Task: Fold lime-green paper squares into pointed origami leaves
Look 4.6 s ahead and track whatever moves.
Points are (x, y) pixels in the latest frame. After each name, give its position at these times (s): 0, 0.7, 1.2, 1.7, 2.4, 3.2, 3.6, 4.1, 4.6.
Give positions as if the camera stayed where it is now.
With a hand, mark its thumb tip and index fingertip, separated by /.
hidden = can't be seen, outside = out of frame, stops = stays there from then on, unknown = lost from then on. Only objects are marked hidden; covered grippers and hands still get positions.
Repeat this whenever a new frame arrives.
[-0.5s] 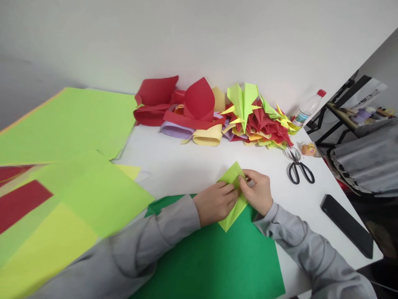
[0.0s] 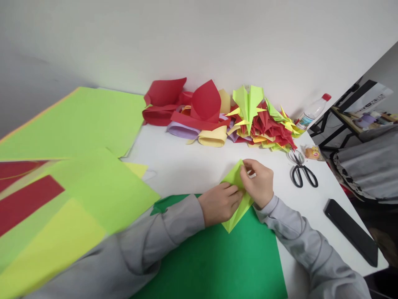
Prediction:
left hand: (239, 203)/(240, 200) (240, 203)/(242, 198) (238, 202)/(242, 197) (238, 203)/(243, 197) (238, 201)/(242, 197) (233, 195)/(241, 190) (228, 192)/(238, 184) (234, 185)/(236, 179) (232, 186)/(235, 179)
right hand: (245, 167)/(240, 164) (247, 159)/(243, 152) (255, 180)/(248, 175) (252, 192)/(246, 191) (251, 192)/(244, 190) (248, 191)/(242, 184) stops

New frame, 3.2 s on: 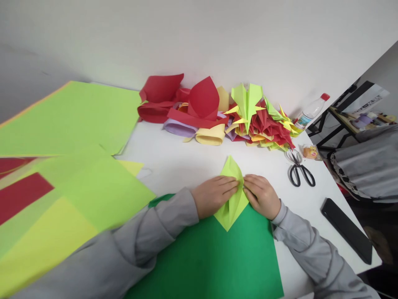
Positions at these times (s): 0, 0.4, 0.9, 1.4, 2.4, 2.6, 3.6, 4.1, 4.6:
left hand: (230, 194)/(238, 189) (226, 191)/(236, 183) (232, 184)/(234, 178) (230, 185)/(233, 178) (227, 178)/(229, 168) (227, 177)/(229, 168) (226, 177)/(236, 171) (223, 177)/(235, 172) (226, 183)/(233, 170)
right hand: (245, 190)/(240, 183) (245, 190)/(239, 182) (245, 189)/(238, 181) (245, 189)/(237, 181) (245, 191)/(235, 181) (245, 192)/(234, 182) (244, 193)/(238, 187) (244, 196)/(234, 190) (243, 197)/(233, 191)

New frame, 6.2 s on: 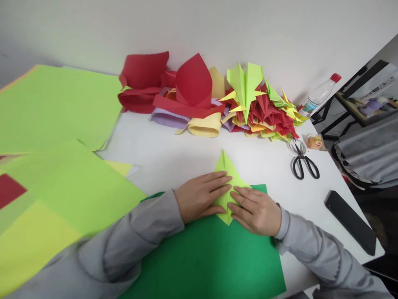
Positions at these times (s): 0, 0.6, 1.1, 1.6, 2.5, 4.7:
right hand: (232, 217)/(229, 205) (233, 217)/(231, 209) (232, 220)/(230, 212) (233, 221)/(230, 213) (228, 233)/(227, 221) (229, 233)/(226, 224)

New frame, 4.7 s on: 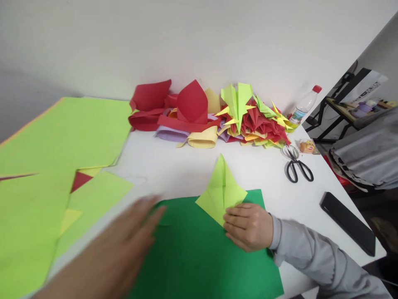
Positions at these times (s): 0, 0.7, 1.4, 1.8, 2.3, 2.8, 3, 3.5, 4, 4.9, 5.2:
lime-green folded origami leaf: (222, 193) (224, 197) (223, 203) stops
right hand: (225, 236)/(223, 228) (235, 206)/(228, 200) (233, 194)/(230, 183) (227, 195)/(226, 175) (228, 194)/(228, 173) (228, 194)/(226, 173) stops

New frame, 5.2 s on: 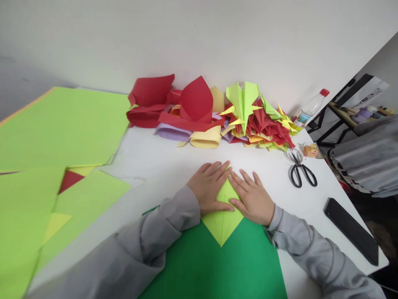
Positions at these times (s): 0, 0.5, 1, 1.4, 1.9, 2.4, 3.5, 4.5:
right hand: (230, 201)/(228, 178) (231, 200)/(227, 180) (232, 200)/(227, 185) (251, 195)/(237, 190) (244, 203)/(234, 205) (231, 200)/(228, 185) (220, 181)/(223, 162) (221, 183)/(226, 161)

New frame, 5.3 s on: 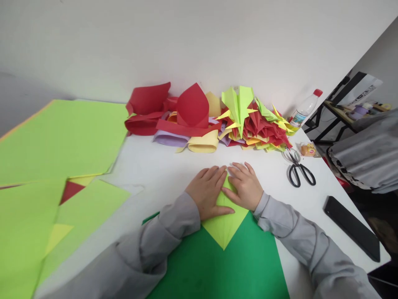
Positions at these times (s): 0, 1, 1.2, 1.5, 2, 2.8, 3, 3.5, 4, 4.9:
left hand: (234, 211)/(227, 174) (233, 208)/(230, 175) (234, 209)/(229, 175) (231, 196)/(226, 175) (234, 209)/(229, 189) (235, 209)/(229, 189) (235, 209)/(230, 189) (235, 209)/(230, 189) (236, 210)/(229, 189) (231, 202)/(227, 189)
right hand: (222, 189)/(225, 182) (233, 210)/(235, 202) (234, 207)/(234, 203) (237, 203)/(234, 203) (233, 192)/(230, 188) (224, 173)/(223, 172) (224, 174)/(222, 172) (223, 170)/(221, 168) (226, 173)/(222, 168) (226, 173)/(222, 168)

